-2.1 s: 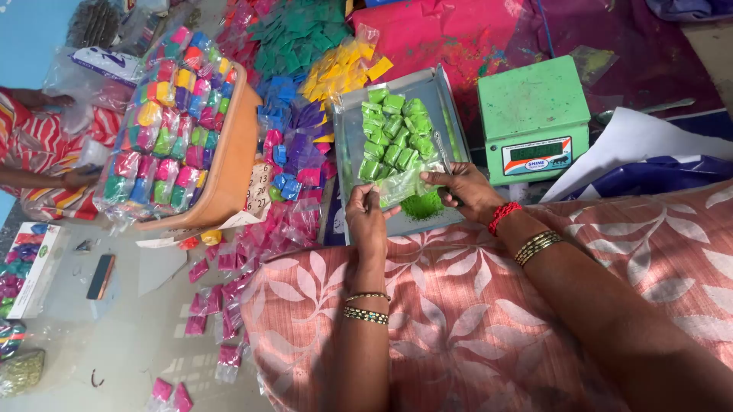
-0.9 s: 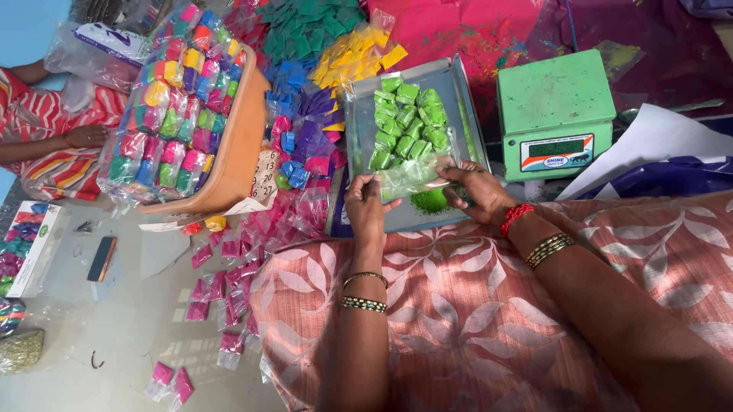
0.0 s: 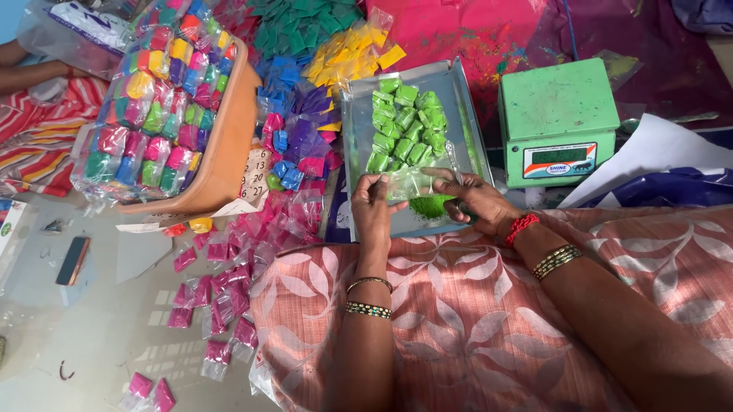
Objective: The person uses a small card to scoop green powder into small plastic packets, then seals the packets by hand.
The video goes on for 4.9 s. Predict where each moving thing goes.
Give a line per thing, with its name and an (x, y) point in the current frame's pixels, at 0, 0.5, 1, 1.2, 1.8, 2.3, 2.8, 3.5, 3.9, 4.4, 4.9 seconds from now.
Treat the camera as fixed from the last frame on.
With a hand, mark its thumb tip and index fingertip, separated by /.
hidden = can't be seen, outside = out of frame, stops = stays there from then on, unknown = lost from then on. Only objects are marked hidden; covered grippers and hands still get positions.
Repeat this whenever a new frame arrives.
small metal blade tool: (457, 174) (461, 174) (457, 179) (468, 180) (470, 170) (471, 170) (473, 169) (477, 167) (471, 168) (477, 162) (482, 156)
right hand: (435, 183)/(423, 172) (436, 185)/(427, 180) (431, 192)/(422, 183) (441, 192)/(438, 192) (449, 183)/(448, 182) (440, 185)/(446, 186) (446, 176)/(455, 180) (450, 171)/(455, 176) (442, 188)/(444, 180) (451, 167)/(452, 174) (450, 168)/(456, 163)

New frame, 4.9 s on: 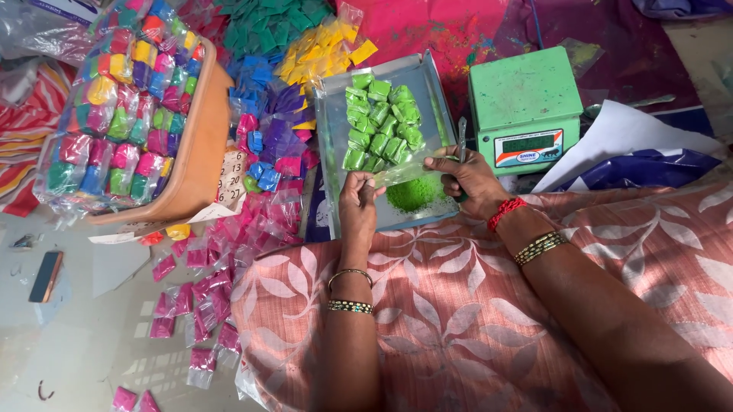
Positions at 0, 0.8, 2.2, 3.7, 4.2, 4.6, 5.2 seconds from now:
small metal blade tool: (462, 148) (464, 150) (466, 138) hidden (465, 179) (461, 177) (463, 170)
small green powder packet: (373, 165) (373, 165) (373, 165) (373, 165) (372, 171) (381, 177) (394, 166)
left hand: (371, 179)/(375, 177) (378, 180)/(381, 178) (366, 180)/(372, 187) (386, 185)/(381, 183) (371, 177)/(372, 170) (391, 187)/(375, 170) (400, 171)/(395, 166)

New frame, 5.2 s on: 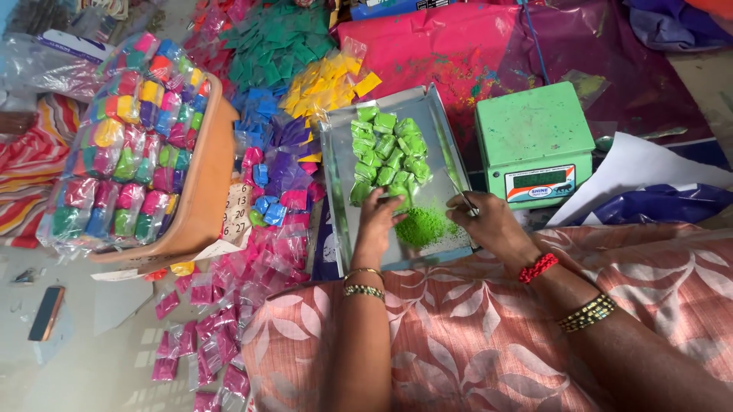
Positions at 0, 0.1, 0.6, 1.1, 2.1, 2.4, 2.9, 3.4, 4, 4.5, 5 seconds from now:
small metal blade tool: (466, 200) (465, 198) (457, 196) (461, 202) (455, 211) (450, 211) (460, 209) (452, 210) (455, 205) (445, 213) (453, 208)
small green powder packet: (397, 198) (412, 199) (428, 213) (423, 212) (423, 219) (422, 221) (422, 222) (425, 225) (420, 224) (414, 221) (412, 220)
left hand: (402, 198)/(397, 192) (416, 200)/(412, 194) (432, 208)/(427, 205) (431, 212)/(424, 201) (431, 220)/(420, 207) (428, 223)/(418, 210) (434, 224)/(423, 213) (437, 224)/(419, 217) (430, 227)/(416, 221) (422, 224)/(406, 219) (421, 222)/(407, 217)
right hand: (452, 214)/(451, 209) (446, 214)/(448, 202) (450, 214)/(449, 207) (441, 223)/(441, 219) (443, 224)/(446, 222) (445, 229)/(447, 224) (437, 224)/(440, 224) (438, 222)/(445, 219) (438, 224)/(441, 221) (436, 228)/(435, 221) (435, 224)/(435, 225)

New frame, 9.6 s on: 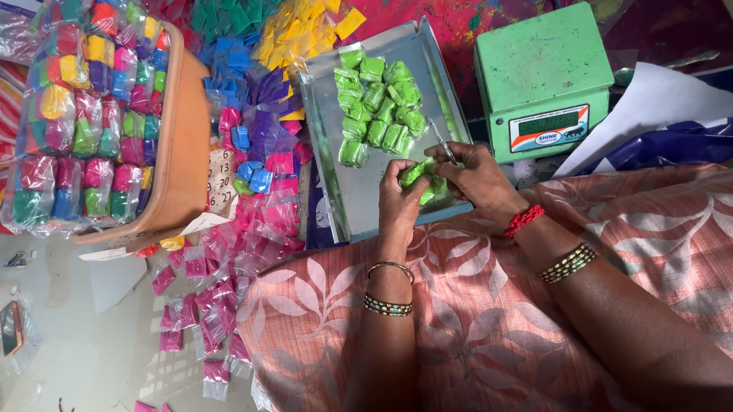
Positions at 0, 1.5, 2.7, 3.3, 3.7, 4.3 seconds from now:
small metal blade tool: (447, 150) (447, 155) (450, 154) (454, 148) (417, 176) (422, 179)
small green powder packet: (417, 172) (411, 171) (417, 180) (417, 181) (404, 181) (404, 181)
left hand: (430, 177)/(418, 167) (422, 172)/(410, 163) (420, 171)/(411, 168) (416, 169)/(413, 168) (395, 167)/(395, 167) (393, 166)/(393, 168)
right hand: (435, 166)/(428, 161) (431, 178)/(434, 179) (435, 172)/(435, 175) (432, 163)/(437, 167) (423, 179)/(422, 196) (426, 188)/(425, 180)

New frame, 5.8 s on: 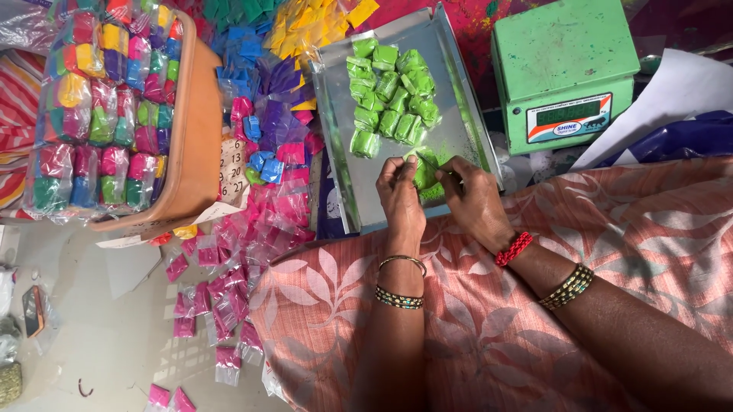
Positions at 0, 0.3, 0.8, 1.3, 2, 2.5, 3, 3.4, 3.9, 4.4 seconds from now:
small metal blade tool: (444, 172) (439, 168) (446, 163) (444, 163) (450, 164) (453, 151) (449, 153) (455, 150) (470, 150) (481, 147)
small green powder packet: (421, 169) (426, 172) (433, 171) (435, 172) (431, 172) (445, 174) (447, 176) (445, 182) (450, 179) (455, 173)
left hand: (412, 156)/(412, 167) (413, 158)/(413, 167) (422, 154)/(425, 168) (426, 157)/(428, 168) (415, 157)/(418, 166) (436, 159)/(433, 163) (437, 169)/(436, 163) (437, 161)/(440, 163) (450, 173)/(447, 162) (450, 170)/(444, 162)
right hand: (442, 174)/(443, 175) (445, 176)/(452, 168) (440, 171)/(447, 174) (445, 169)/(454, 171) (446, 173)/(451, 164) (454, 161)/(456, 150) (454, 168)/(457, 157) (449, 163)/(456, 156) (457, 162)/(461, 162) (460, 154)/(459, 159)

